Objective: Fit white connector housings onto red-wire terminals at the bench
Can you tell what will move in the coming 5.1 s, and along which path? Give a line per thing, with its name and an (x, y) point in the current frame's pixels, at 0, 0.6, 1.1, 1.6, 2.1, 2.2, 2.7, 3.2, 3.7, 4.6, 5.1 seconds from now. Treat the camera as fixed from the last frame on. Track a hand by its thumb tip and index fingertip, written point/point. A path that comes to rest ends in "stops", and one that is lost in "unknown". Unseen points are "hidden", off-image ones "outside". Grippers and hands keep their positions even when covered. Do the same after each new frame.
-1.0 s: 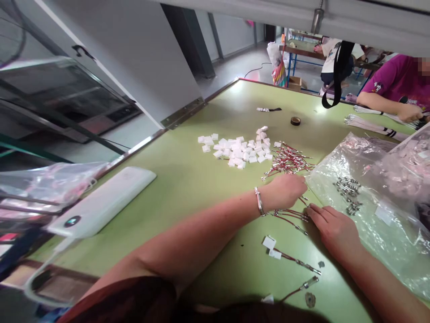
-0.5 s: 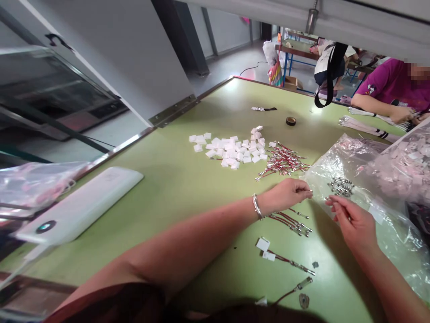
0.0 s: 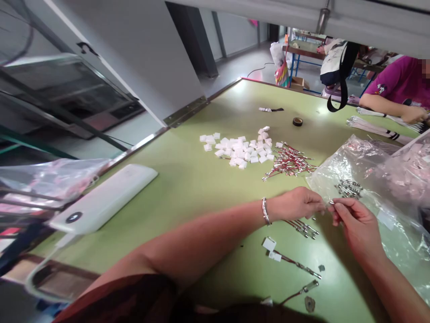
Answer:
short red wire with metal terminals: (324, 206) (322, 207) (293, 209) (299, 211) (299, 211) (299, 211) hidden hidden hidden hidden hidden
short red wire with metal terminals: hidden hidden hidden (310, 161) (330, 178) (336, 189) (330, 204) (332, 206) (304, 213) stops
short red wire with metal terminals: hidden hidden hidden hidden (316, 166) (322, 178) (322, 196) (325, 196) (316, 179) (323, 204) (317, 211)
small silver metal sleeve: (331, 203) (328, 208) (314, 215) (320, 225) (320, 225) (320, 225) (320, 225) hidden hidden hidden hidden
small silver metal sleeve: hidden hidden hidden (354, 203) (350, 193) (343, 190) (338, 202) (329, 203) (321, 223) hidden hidden
small silver metal sleeve: hidden hidden hidden hidden hidden hidden hidden hidden (356, 211) (330, 205) (325, 212)
left hand: (325, 207)/(321, 217) (320, 207)/(317, 215) (302, 167)/(306, 161) (303, 158)/(304, 161) (309, 166)/(305, 176) (317, 178)/(312, 188) (320, 198)/(317, 206) (321, 200)/(318, 207) (321, 186)/(317, 193) (330, 208)/(321, 215) (316, 211)/(316, 217)
right hand: (333, 205)/(330, 203) (329, 213)/(327, 210) (321, 219)/(315, 215) (360, 210)/(352, 206) (350, 202)/(347, 193) (343, 203)/(340, 190) (340, 202)/(336, 203) (328, 205)/(324, 206) (363, 215)/(358, 212) (334, 210)/(329, 210) (329, 216)/(324, 223)

